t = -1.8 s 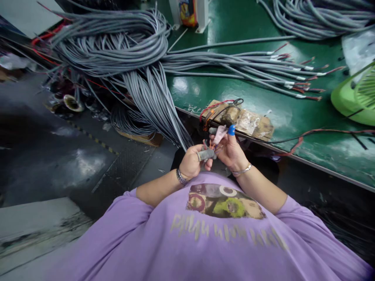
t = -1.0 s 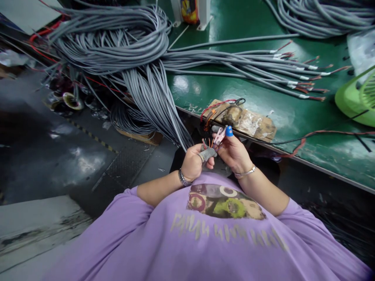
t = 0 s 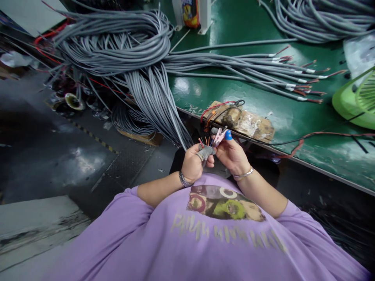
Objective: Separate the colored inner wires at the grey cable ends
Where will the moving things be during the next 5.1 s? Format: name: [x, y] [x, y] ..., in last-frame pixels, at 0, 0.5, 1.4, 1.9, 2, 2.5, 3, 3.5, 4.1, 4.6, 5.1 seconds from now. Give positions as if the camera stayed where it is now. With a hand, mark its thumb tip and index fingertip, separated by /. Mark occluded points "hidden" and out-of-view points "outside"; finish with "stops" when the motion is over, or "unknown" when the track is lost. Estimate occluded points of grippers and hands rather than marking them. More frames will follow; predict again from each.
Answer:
bunch of grey cables with colored wire ends: [202, 150] [201, 150] [201, 152] [202, 150] [203, 150] [201, 152] [203, 154] [204, 154] [192, 154] stops
left hand: [214, 147]/[210, 151] [213, 151]/[210, 155] [209, 150]/[206, 155] [213, 148]/[209, 152] [213, 148]/[210, 152] [211, 151]/[208, 155] [213, 156]/[209, 162] [214, 156]/[208, 162] [218, 157]/[215, 152] [212, 116]/[210, 111] [224, 79]/[228, 64]
right hand: [225, 128]/[217, 134] [231, 127]/[219, 136] [218, 140]/[219, 145] [227, 125]/[216, 134] [226, 125]/[216, 133] [232, 126]/[218, 137] [212, 153]/[213, 150] [218, 145]/[222, 148] [246, 142]/[244, 151] [303, 90]/[288, 106] [286, 94]/[279, 108]

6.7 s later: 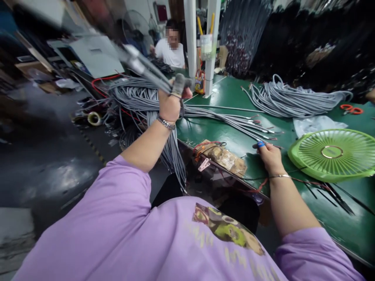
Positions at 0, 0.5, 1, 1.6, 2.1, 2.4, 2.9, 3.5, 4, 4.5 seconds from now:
bunch of grey cables with white-banded ends: [141, 62] [121, 178] [250, 118] [252, 133] [253, 134] [213, 193] [173, 160] [177, 164] [151, 188] [184, 181]
left hand: [180, 77]/[189, 85] [173, 157]/[178, 161] [227, 126]/[227, 126] [228, 134]/[232, 130] [220, 138]/[229, 130] [205, 175]/[205, 174] [182, 161]/[185, 171] [186, 170]/[185, 176] [167, 187]/[172, 186] [193, 185]/[197, 186]
right hand: [258, 142]/[254, 147] [257, 145]/[254, 149] [256, 144]/[253, 149] [254, 145]/[251, 149] [254, 146]/[252, 150] [253, 147]/[255, 152] [251, 151]/[250, 148] [179, 188]/[179, 185] [185, 193]/[182, 192] [190, 184]/[194, 186]

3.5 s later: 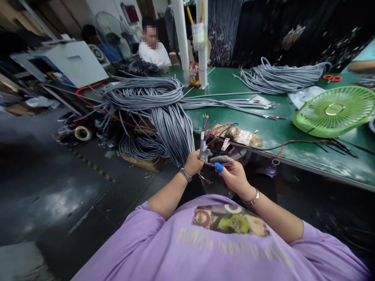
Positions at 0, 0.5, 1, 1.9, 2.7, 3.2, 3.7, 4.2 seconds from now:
bunch of grey cables with white-banded ends: [204, 147] [190, 170] [211, 164] [209, 159] [205, 159] [208, 158] stops
left hand: [210, 152]/[208, 160] [203, 167]/[204, 168] [220, 165]/[222, 166] [223, 164]/[215, 165] [213, 157]/[211, 162] [220, 162]/[215, 167] [216, 158]/[213, 164] [218, 156]/[214, 164]
right hand: [215, 165]/[211, 164] [216, 172]/[212, 173] [218, 164]/[220, 166] [216, 158]/[219, 160] [217, 161]/[217, 163] [218, 156]/[218, 159] [218, 157]/[220, 160] [229, 157]/[233, 160]

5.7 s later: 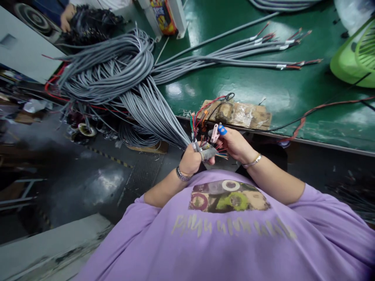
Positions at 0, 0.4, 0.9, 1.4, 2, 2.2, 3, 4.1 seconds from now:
left hand: [219, 150]/[212, 158] [220, 149]/[212, 158] [217, 149]/[211, 159] [218, 150]/[213, 158] [213, 153]/[210, 161] [213, 150]/[210, 158] [215, 147]/[209, 158] [208, 148]/[207, 156]
right hand: [220, 126]/[214, 136] [228, 114]/[209, 130] [224, 118]/[211, 131] [226, 118]/[211, 131] [219, 126]/[213, 133] [221, 123]/[214, 133] [222, 122]/[214, 130] [219, 128]/[215, 136]

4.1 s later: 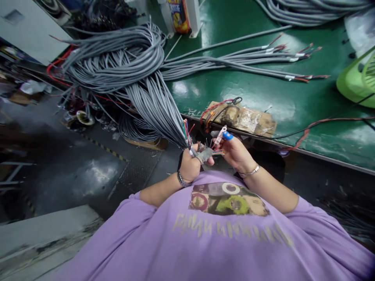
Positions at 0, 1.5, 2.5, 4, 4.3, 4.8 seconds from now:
left hand: [211, 149]/[208, 157] [216, 156]/[210, 161] [216, 149]/[211, 157] [216, 149]/[211, 156] [216, 151]/[211, 158] [214, 147]/[209, 156]
right hand: [224, 130]/[218, 138] [214, 155]/[215, 151] [230, 126]/[215, 136] [228, 123]/[217, 134] [233, 122]/[218, 134] [229, 126]/[219, 135]

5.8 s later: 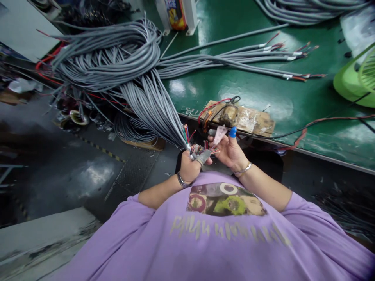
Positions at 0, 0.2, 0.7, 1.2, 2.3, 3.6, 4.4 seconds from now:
left hand: [210, 150]/[207, 158] [211, 154]/[207, 160] [213, 156]/[210, 160] [215, 162]/[211, 164] [205, 149]/[206, 154] [211, 150]/[209, 157] [210, 153]/[208, 160]
right hand: [231, 126]/[215, 135] [223, 142]/[213, 148] [215, 150]/[213, 148] [206, 152]/[209, 154] [207, 147]/[210, 149] [228, 127]/[217, 139] [231, 123]/[216, 137]

